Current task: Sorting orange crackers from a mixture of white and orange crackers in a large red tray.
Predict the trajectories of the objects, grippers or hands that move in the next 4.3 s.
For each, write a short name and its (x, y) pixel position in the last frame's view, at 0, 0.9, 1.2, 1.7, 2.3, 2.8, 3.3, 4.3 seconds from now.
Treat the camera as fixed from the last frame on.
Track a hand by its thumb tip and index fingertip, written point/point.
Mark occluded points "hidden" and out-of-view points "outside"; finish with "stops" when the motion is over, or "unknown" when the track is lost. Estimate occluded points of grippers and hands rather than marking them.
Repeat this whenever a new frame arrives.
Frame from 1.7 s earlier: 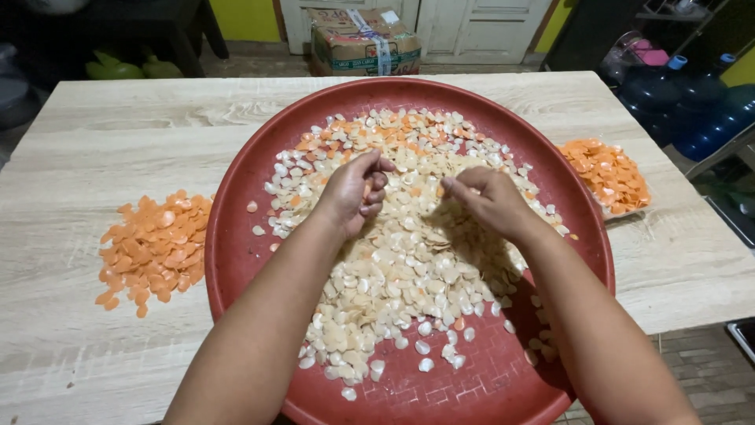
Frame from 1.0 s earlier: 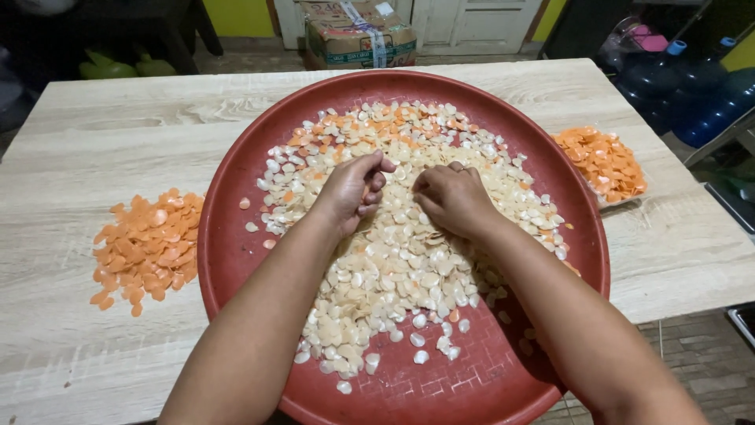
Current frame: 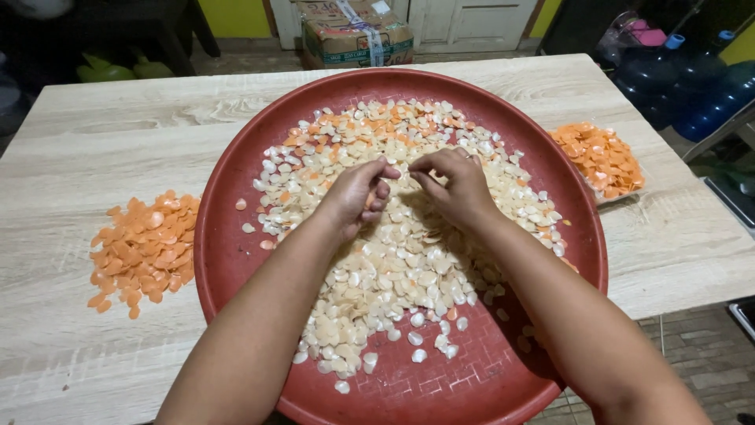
handful of orange crackers: (370, 199) hidden hidden (358, 189) hidden hidden hidden hidden
left hand: (380, 159)/(394, 178) (407, 234)/(402, 227) (401, 228)/(400, 224) (373, 164)/(370, 173) (384, 158)/(386, 175) (387, 167)/(391, 183) (394, 171)/(403, 197) (370, 144)/(379, 166)
right hand: (414, 176)/(411, 169) (435, 194)/(437, 187) (432, 212)/(430, 203) (476, 227)/(470, 214) (422, 223)/(424, 213) (426, 222)/(430, 218) (425, 211)/(425, 204) (430, 238)/(427, 230)

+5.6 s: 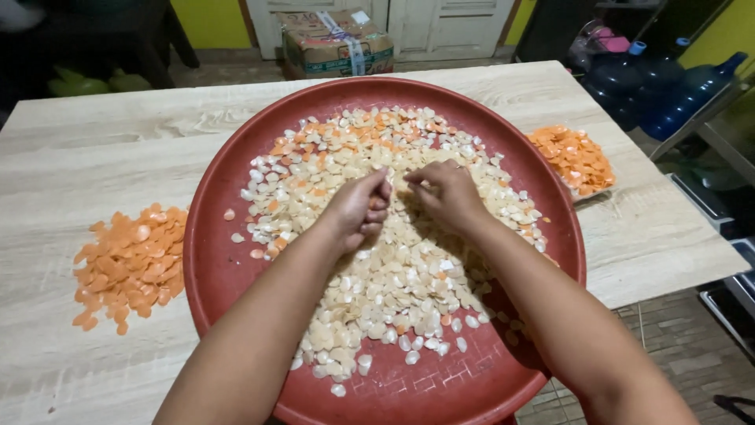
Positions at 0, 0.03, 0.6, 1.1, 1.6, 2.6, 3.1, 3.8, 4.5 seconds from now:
handful of orange crackers: (373, 202) (371, 200) (376, 215) (372, 211) (368, 207) (374, 204) (389, 218) (379, 207) (383, 214)
left hand: (379, 170)/(387, 197) (378, 169)/(386, 196) (388, 177)/(399, 201) (401, 184)/(403, 204) (384, 182)/(385, 194) (379, 166)/(395, 191) (402, 179)/(410, 209) (391, 173)/(398, 199) (398, 180)/(405, 207)
right hand: (411, 190)/(407, 182) (409, 194)/(406, 185) (411, 187)/(409, 178) (403, 196)/(400, 187) (421, 177)/(416, 164) (424, 236)/(425, 234) (420, 209)/(415, 202) (430, 239)/(432, 241) (423, 250)/(427, 248)

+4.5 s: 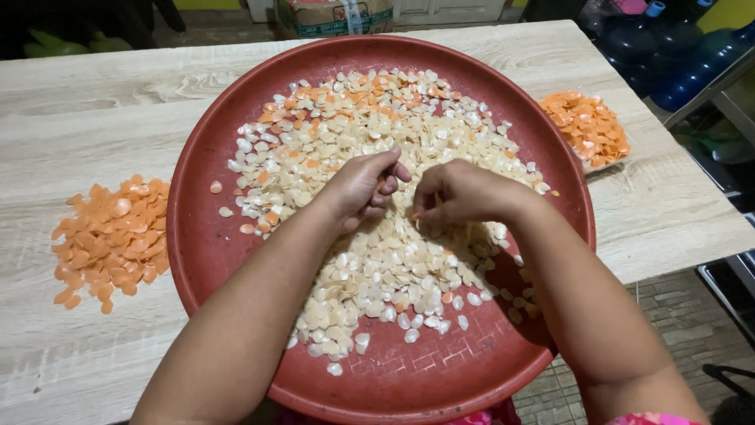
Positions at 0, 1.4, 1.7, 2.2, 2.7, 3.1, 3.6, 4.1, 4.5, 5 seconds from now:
handful of orange crackers: (381, 185) (309, 136) (304, 135) (311, 141) hidden hidden hidden (327, 153) (383, 190) (352, 166)
left hand: (397, 149)/(405, 179) (314, 94)/(322, 121) (309, 91)/(316, 117) (318, 98)/(327, 122) (338, 184)/(333, 179) (319, 195)/(319, 189) (334, 197)/(334, 197) (329, 127)/(333, 135) (399, 165)/(406, 167) (357, 118)/(364, 149)
right hand: (423, 224)/(427, 223) (356, 225)/(354, 224) (421, 168)/(415, 152) (418, 229)/(415, 220) (419, 223)/(417, 218) (429, 178)/(423, 168) (423, 159)/(415, 157) (408, 202)/(397, 186) (411, 159)/(410, 141) (404, 195)/(402, 183)

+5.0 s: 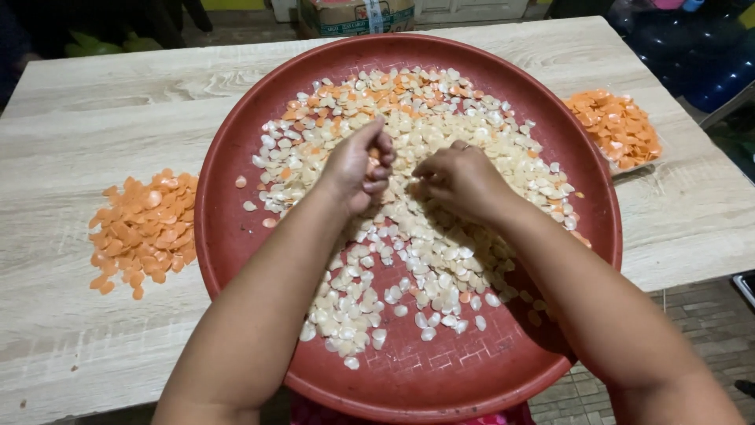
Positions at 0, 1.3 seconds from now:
handful of orange crackers: (372, 163) (351, 143)
left hand: (378, 115)/(384, 146) (349, 98)/(371, 129)
right hand: (423, 193)/(421, 180) (385, 260)/(382, 250)

